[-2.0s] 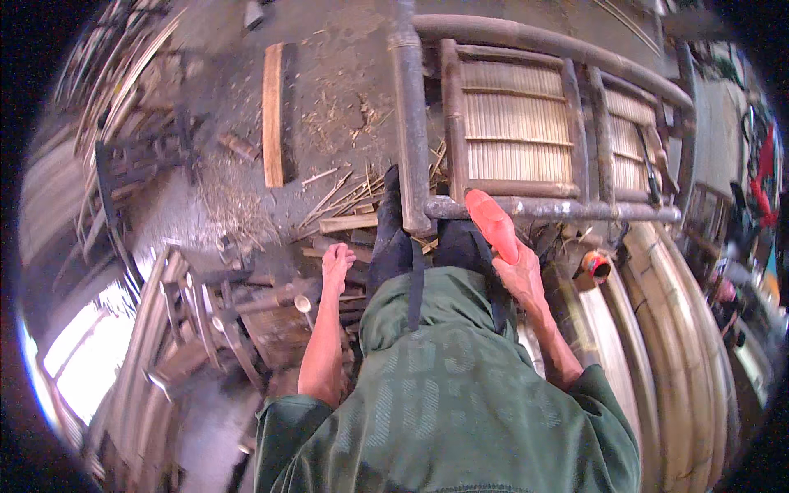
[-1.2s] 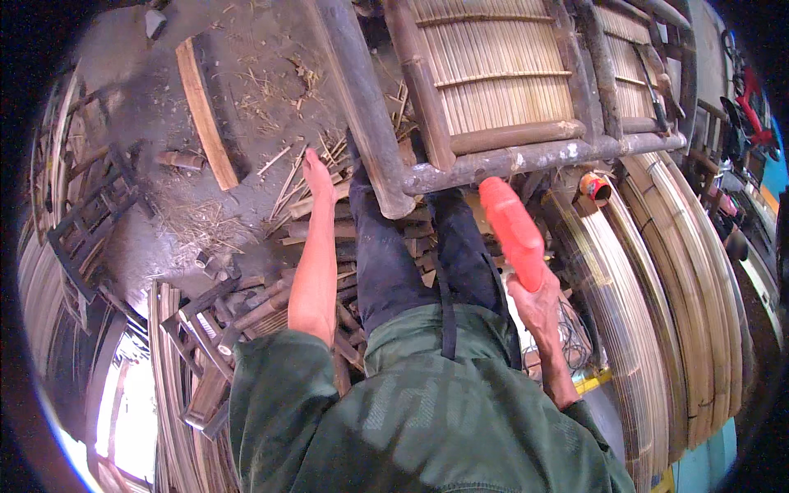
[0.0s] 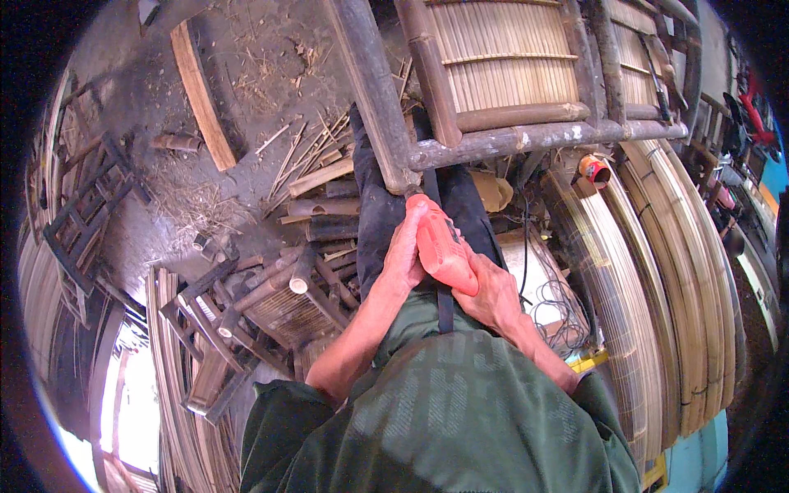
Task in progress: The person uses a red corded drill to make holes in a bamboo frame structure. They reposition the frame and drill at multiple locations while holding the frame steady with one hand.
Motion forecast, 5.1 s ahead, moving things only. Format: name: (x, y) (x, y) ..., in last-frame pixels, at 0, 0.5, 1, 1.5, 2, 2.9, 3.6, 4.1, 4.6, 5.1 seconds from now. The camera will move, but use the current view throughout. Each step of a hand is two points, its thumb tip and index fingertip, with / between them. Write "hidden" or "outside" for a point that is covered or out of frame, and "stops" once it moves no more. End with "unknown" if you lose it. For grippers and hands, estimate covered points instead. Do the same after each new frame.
red corded drill: (441, 246) (434, 247) (432, 245) (429, 237) (428, 232) (422, 211) (459, 253) (410, 257) (422, 252) (399, 233)
left hand: (419, 204)/(437, 210) (416, 201)/(434, 210) (414, 199)/(431, 209) (411, 191)/(428, 201) (410, 186)/(427, 194) (407, 168)/(422, 178) (429, 193)/(447, 203) (273, 207)/(275, 213) (291, 167)/(297, 165) (261, 255)/(263, 253)
right hand: (455, 286)/(464, 233) (447, 284)/(456, 236) (447, 287)/(454, 234) (443, 273)/(449, 227) (448, 268)/(448, 223) (438, 248)/(439, 206) (470, 307)/(471, 267) (427, 315)/(439, 268) (431, 300)/(438, 265) (413, 282)/(422, 231)

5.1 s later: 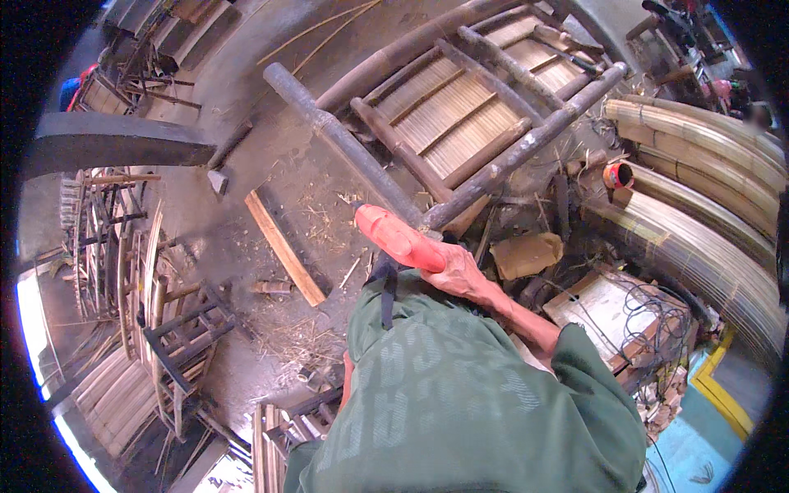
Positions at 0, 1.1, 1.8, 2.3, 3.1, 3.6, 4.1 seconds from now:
red corded drill: (398, 238) (231, 224) (313, 136) (313, 114) (311, 112) (304, 113) (303, 114)
left hand: (348, 345)/(351, 346) (255, 283)/(261, 286) (305, 113)/(325, 125) (312, 95)/(323, 109) (311, 97)/(324, 110) (307, 99)/(317, 109) (309, 105)/(318, 113)
right hand: (424, 273)/(415, 235) (250, 249)/(244, 218) (300, 160)/(313, 147) (298, 131)/(311, 130) (293, 124)/(306, 125) (286, 127)/(302, 123) (284, 118)/(301, 114)

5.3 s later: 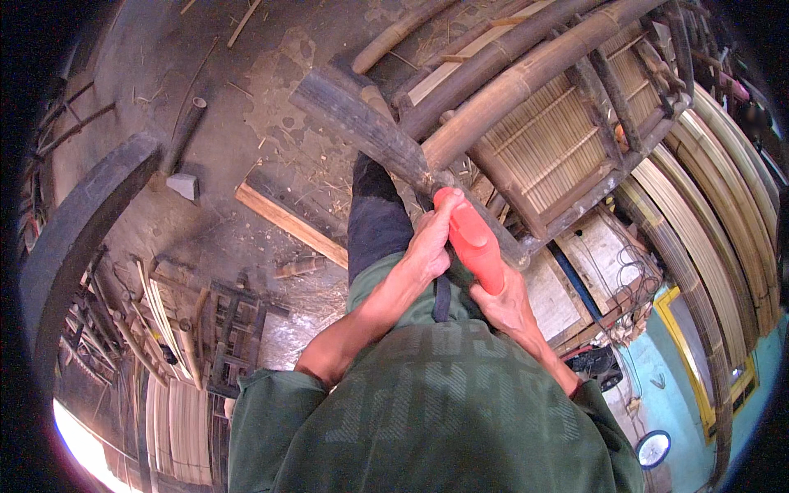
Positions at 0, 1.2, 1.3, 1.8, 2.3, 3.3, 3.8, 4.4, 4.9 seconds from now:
red corded drill: (472, 239) (474, 239) (468, 241) (469, 239) (473, 244) (483, 243) (586, 218) (626, 287) (626, 282)
left hand: (456, 192)/(466, 204) (460, 190)/(469, 207) (455, 191)/(464, 207) (449, 192)/(459, 203) (450, 195)/(464, 207) (460, 195)/(473, 203) (516, 214)/(518, 198) (581, 302)/(580, 292) (586, 304)/(574, 302)
right hand: (476, 287)/(477, 256) (472, 287)/(474, 262) (469, 287)/(472, 259) (474, 284)/(476, 249) (480, 294)/(480, 255) (499, 298)/(493, 254) (576, 278)/(567, 228) (592, 337)/(605, 271) (591, 327)/(598, 274)

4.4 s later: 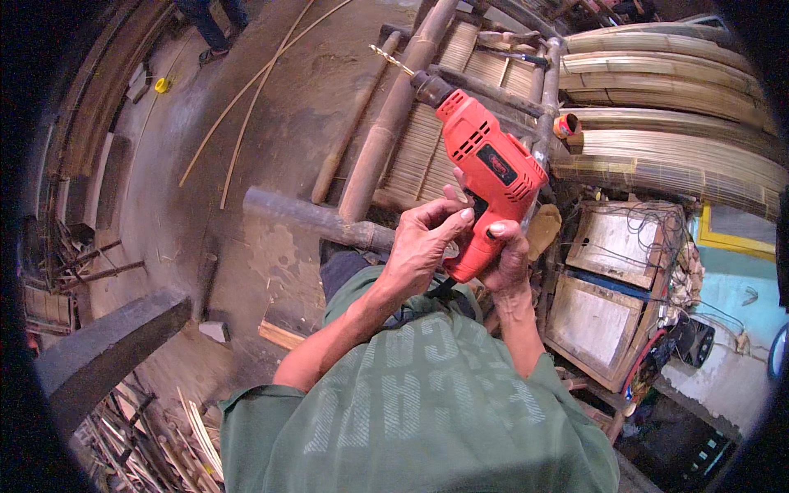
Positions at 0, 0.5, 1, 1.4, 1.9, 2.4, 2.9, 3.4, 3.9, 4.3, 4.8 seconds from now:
red corded drill: (491, 163) (494, 163) (489, 167) (487, 170) (485, 169) (481, 167) (477, 166) (439, 183) (397, 254) (390, 250) (387, 253)
left hand: (468, 213)/(473, 213) (475, 212)/(473, 223) (470, 217)/(469, 221) (469, 222)/(468, 225) (466, 217)/(468, 221) (462, 214)/(466, 217) (460, 217)/(464, 216) (394, 207)/(423, 210) (372, 226)/(389, 234) (367, 223)/(381, 231) (362, 228)/(383, 235)
right hand: (499, 229)/(475, 176) (500, 227)/(474, 184) (495, 230)/(472, 193) (491, 231)/(471, 199) (490, 228)/(474, 193) (484, 227)/(467, 195) (480, 223)/(467, 199) (456, 237)/(449, 220) (417, 286)/(405, 259) (407, 283)/(403, 259) (399, 281)/(396, 255)

